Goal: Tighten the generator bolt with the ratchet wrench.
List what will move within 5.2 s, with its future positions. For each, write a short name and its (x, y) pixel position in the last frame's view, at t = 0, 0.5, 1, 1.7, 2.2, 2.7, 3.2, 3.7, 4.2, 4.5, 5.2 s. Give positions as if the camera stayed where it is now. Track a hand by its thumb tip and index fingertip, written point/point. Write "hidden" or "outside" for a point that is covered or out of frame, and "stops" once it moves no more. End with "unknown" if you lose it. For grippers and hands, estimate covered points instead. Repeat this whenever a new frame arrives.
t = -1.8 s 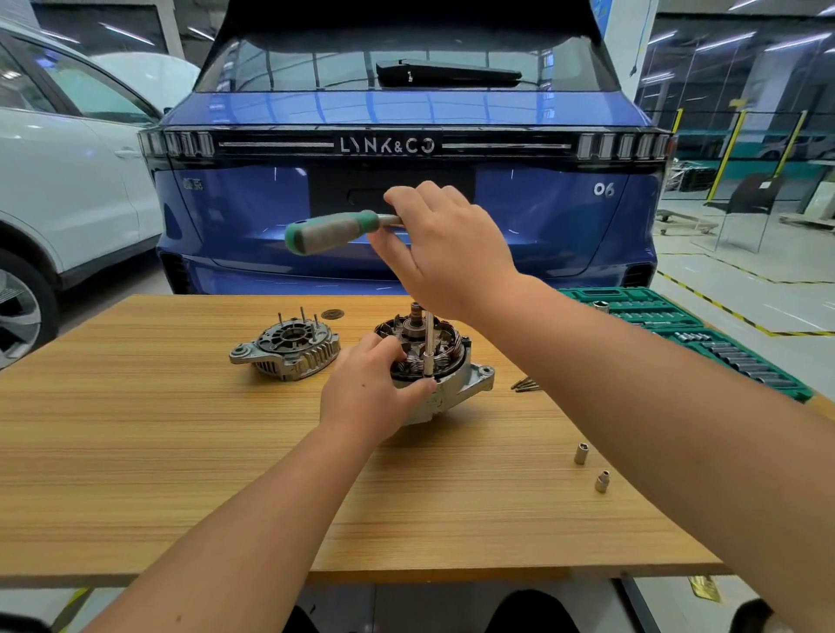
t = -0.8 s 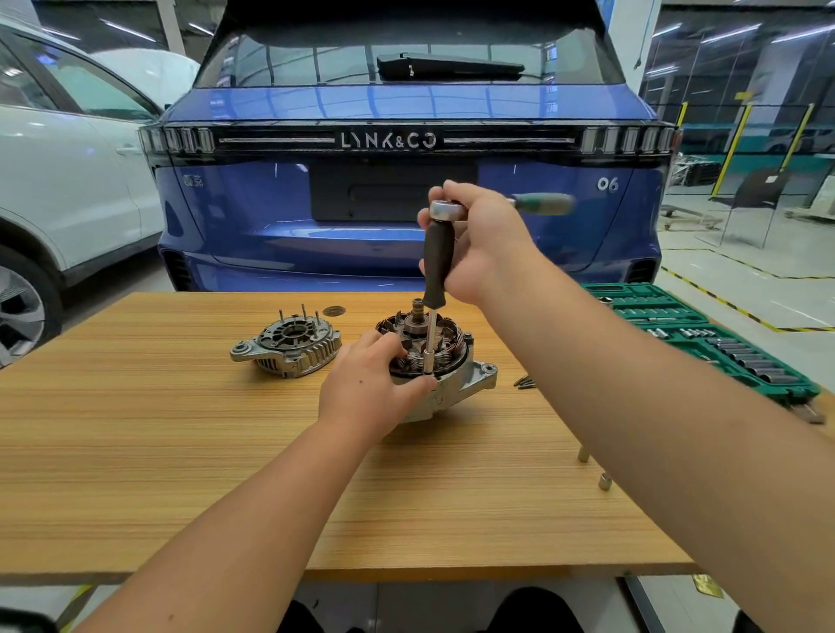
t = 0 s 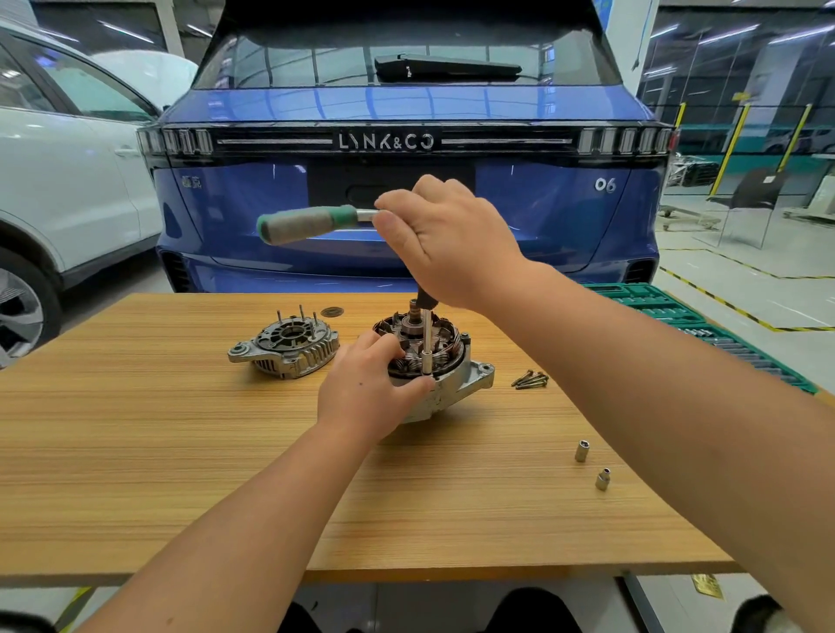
ratchet wrench with green-grey handle and black socket extension: (365, 215) (406, 194) (504, 213) (365, 215) (386, 197) (449, 202) (468, 200) (476, 200) (493, 202) (445, 210) (445, 209)
right hand: (382, 209)/(380, 205) (414, 208)/(397, 214) (443, 193)/(442, 184) (382, 215)/(373, 194) (407, 210)/(410, 229) (423, 188)/(417, 199) (446, 214)/(454, 209) (402, 216)/(432, 210) (434, 202)/(441, 204) (424, 208)/(423, 206) (425, 209)/(434, 213)

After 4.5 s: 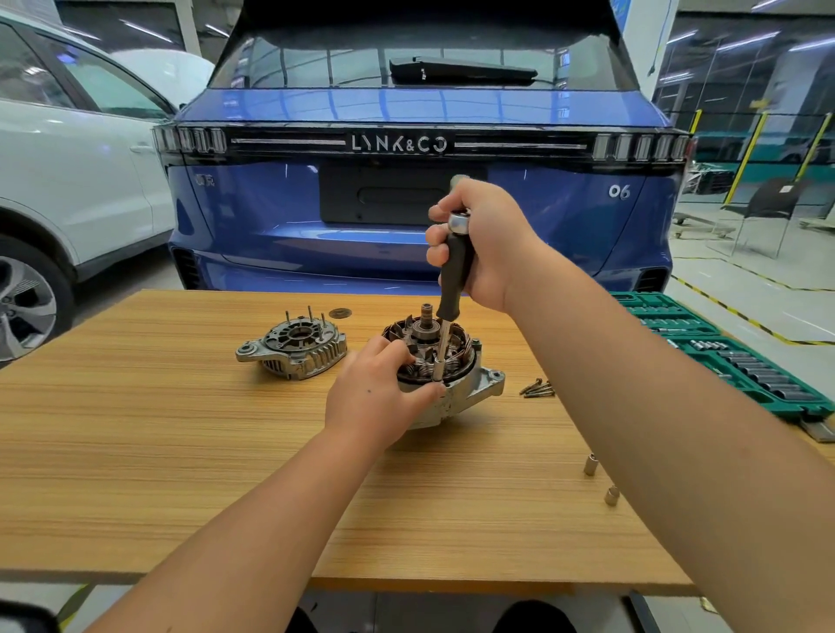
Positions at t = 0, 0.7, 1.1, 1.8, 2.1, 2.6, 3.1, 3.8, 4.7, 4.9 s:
ratchet wrench with green-grey handle and black socket extension: (459, 215) (459, 214) (457, 214) (462, 212) (544, 223) (497, 260) (510, 238) (379, 227) (514, 208) (506, 212)
left hand: (444, 379)/(413, 360) (444, 379)/(413, 361) (444, 378)/(413, 360) (445, 379)/(414, 363) (448, 379)/(414, 364) (448, 381)/(412, 367) (447, 380)/(411, 364) (445, 381)/(410, 366) (453, 384)/(417, 360) (447, 387)/(442, 348)
right hand: (438, 213)/(437, 211) (439, 214)/(448, 218) (441, 214)/(447, 220) (456, 212)/(456, 221) (477, 210)/(496, 215) (427, 241)/(415, 235) (449, 226)/(460, 220) (399, 211)/(388, 232) (458, 202)/(467, 215) (462, 198)/(432, 186)

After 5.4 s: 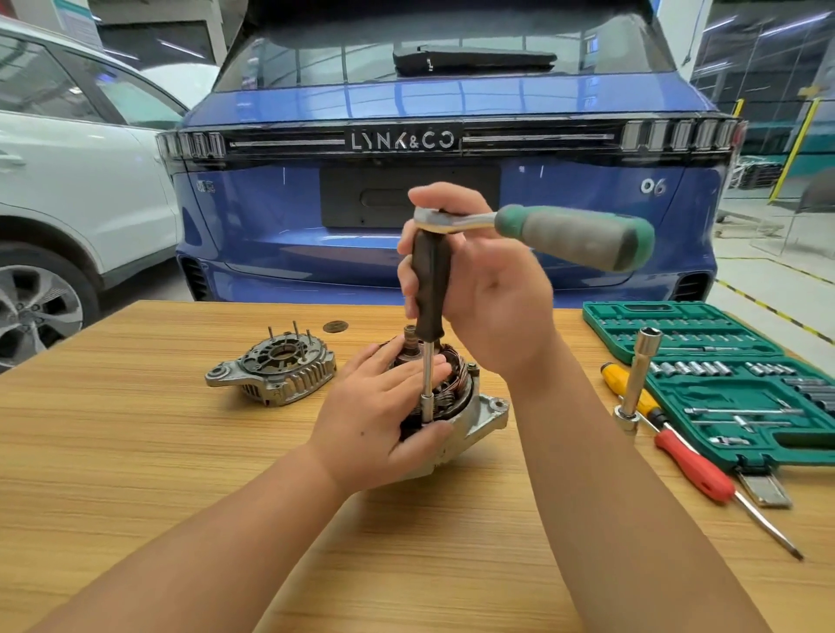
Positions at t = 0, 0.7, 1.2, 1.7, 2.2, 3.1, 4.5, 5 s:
ratchet wrench with green-grey handle and black socket extension: (487, 221) (440, 195) (509, 233) (459, 200) (505, 232) (517, 202) (425, 234) (477, 196)
right hand: (444, 234)/(407, 204) (450, 243)/(429, 222) (445, 242)/(406, 195) (429, 212)/(425, 226) (433, 244)/(408, 196) (408, 245)/(407, 195) (427, 213)/(400, 196) (418, 245)/(409, 199)

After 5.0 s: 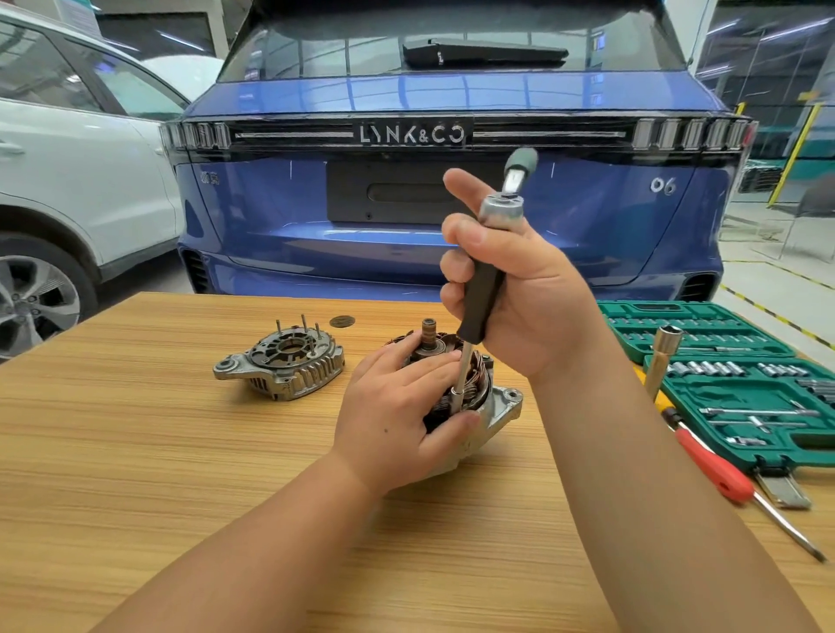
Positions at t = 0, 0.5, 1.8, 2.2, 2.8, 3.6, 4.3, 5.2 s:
ratchet wrench with green-grey handle and black socket extension: (513, 183) (515, 238) (489, 242) (405, 190) (491, 184) (489, 192) (490, 224) (474, 226)
left hand: (472, 403)/(464, 361) (471, 402)/(464, 362) (472, 403)/(459, 378) (477, 402)/(471, 359) stops
right hand: (450, 233)/(439, 185) (505, 213)/(429, 175) (474, 199)/(403, 201) (433, 207)/(443, 226) (428, 241)/(427, 209) (453, 205)/(455, 217) (485, 196)/(437, 170) (486, 202)/(433, 175)

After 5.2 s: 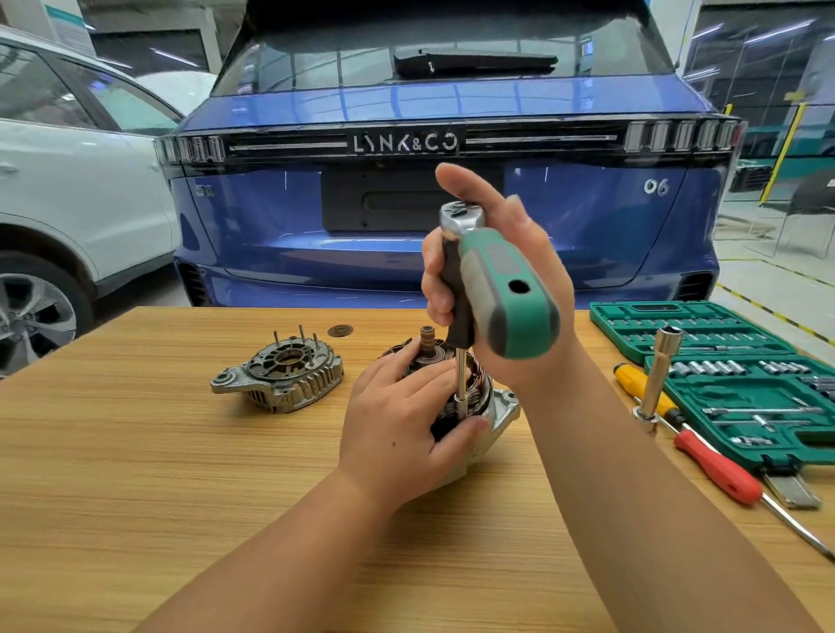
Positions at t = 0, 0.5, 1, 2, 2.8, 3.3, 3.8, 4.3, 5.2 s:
ratchet wrench with green-grey handle and black socket extension: (470, 231) (535, 205) (483, 222) (484, 220) (523, 224) (455, 215) (525, 224) (479, 219) (491, 227)
right hand: (482, 207)/(427, 181) (452, 217)/(448, 206) (472, 210)/(424, 214) (498, 207)/(446, 180) (441, 230)/(456, 171) (466, 199)/(444, 200) (438, 231)/(450, 171) (477, 196)/(444, 197) (493, 196)/(440, 181)

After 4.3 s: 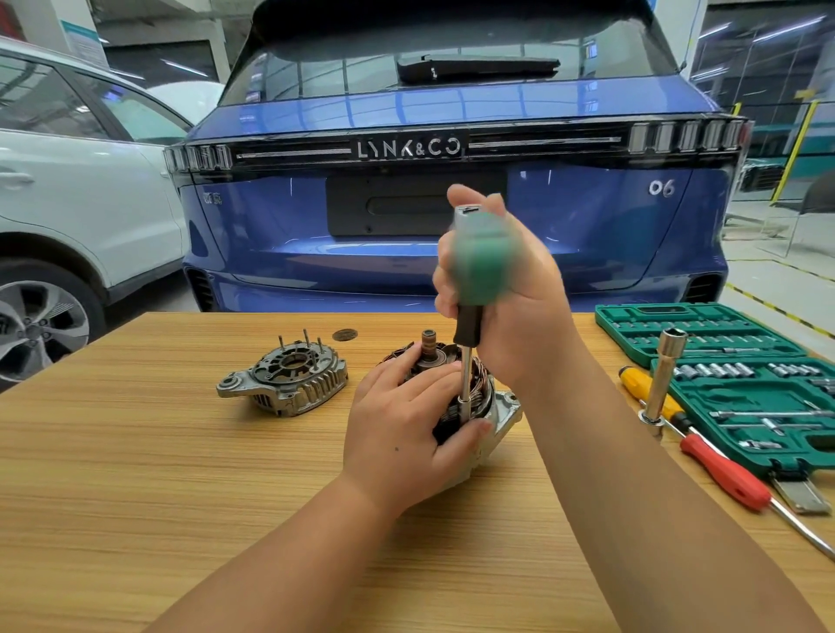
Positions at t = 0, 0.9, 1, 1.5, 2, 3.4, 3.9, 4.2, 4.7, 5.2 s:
ratchet wrench with green-grey handle and black socket extension: (475, 224) (487, 232) (468, 227) (573, 220) (565, 228) (510, 232) (501, 236) (474, 238) (516, 207) (532, 227)
right hand: (472, 202)/(440, 202) (489, 202)/(437, 187) (470, 203)/(437, 200) (451, 227)/(461, 190) (503, 230)/(438, 186) (494, 198)/(439, 201) (423, 245)/(424, 177) (488, 205)/(436, 183) (457, 217)/(459, 227) (474, 233)/(443, 182)

